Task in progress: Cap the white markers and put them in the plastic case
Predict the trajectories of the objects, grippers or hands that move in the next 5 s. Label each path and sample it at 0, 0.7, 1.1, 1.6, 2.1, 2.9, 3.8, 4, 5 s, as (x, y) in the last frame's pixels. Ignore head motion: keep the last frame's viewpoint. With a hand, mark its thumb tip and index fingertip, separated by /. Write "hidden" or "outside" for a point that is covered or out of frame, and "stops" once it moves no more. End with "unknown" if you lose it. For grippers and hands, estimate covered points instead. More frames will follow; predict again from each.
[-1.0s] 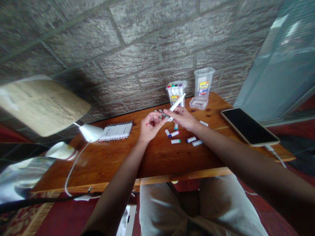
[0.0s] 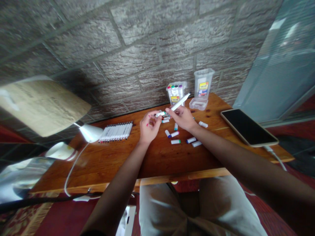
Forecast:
white marker: (179, 103) (179, 106) (179, 106) (180, 106) (180, 105) (177, 105) (178, 108) (178, 108) (175, 111)
white marker cap: (159, 115) (159, 116) (159, 117) (157, 117) (161, 119) stops
left hand: (161, 117)/(160, 113) (161, 117)/(160, 113) (163, 118)/(159, 115) (162, 118)/(159, 116) (166, 121)/(163, 120) (167, 124)/(166, 121) (165, 121)/(165, 120) stops

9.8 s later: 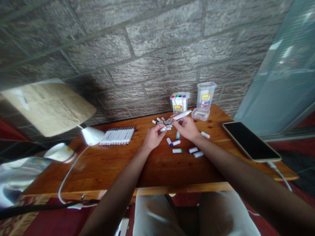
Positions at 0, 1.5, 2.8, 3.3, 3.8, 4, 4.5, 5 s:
white marker: (181, 115) (180, 117) (181, 115) (183, 112) (182, 111) (181, 111) (177, 122) (176, 119)
right hand: (171, 119)/(170, 119) (172, 121)/(170, 121) (171, 119)/(172, 122) (173, 115)/(176, 120) (174, 112)/(177, 122) (173, 114)/(179, 123) (178, 121)/(169, 112) (180, 118)/(173, 107)

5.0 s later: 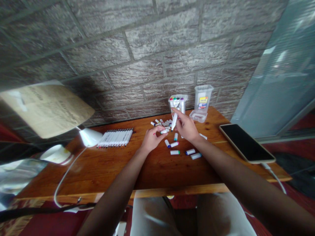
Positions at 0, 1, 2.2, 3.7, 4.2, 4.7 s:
white marker: (174, 121) (174, 116) (171, 124) (172, 124) (175, 119) (179, 115)
right hand: (177, 120)/(171, 109) (172, 119)/(174, 120) (173, 125)/(168, 124) (175, 124)/(169, 123) (178, 120)/(172, 117) (173, 114)/(175, 117)

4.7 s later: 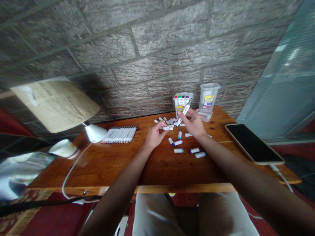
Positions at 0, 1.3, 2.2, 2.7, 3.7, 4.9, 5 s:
white marker: (184, 113) (186, 117) (186, 116) (186, 116) (180, 120) (187, 116) (188, 116)
right hand: (178, 112)/(180, 115) (177, 114)/(179, 120) (176, 114)/(179, 122) (177, 114)/(179, 121) (171, 125)/(172, 121) (178, 118)/(176, 119) (177, 119)/(175, 119)

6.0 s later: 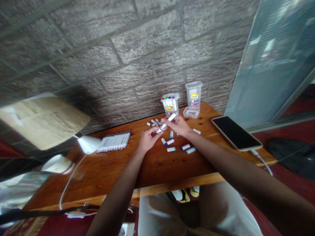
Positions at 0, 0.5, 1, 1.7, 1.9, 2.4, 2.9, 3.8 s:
white marker: (170, 119) (167, 121) (162, 118) (161, 118) (161, 118) (163, 120) (163, 119) (160, 119)
smartphone with charging cable: (236, 133) (236, 133) (236, 133) (236, 133) (236, 133) (229, 130) (241, 134) (274, 165)
right hand: (161, 120)/(162, 123) (159, 126)/(160, 126) (167, 128)/(168, 122) (176, 120)/(178, 116) (194, 129)/(197, 117) (221, 137)/(230, 125) (235, 146)/(238, 126) (289, 152)/(246, 155)

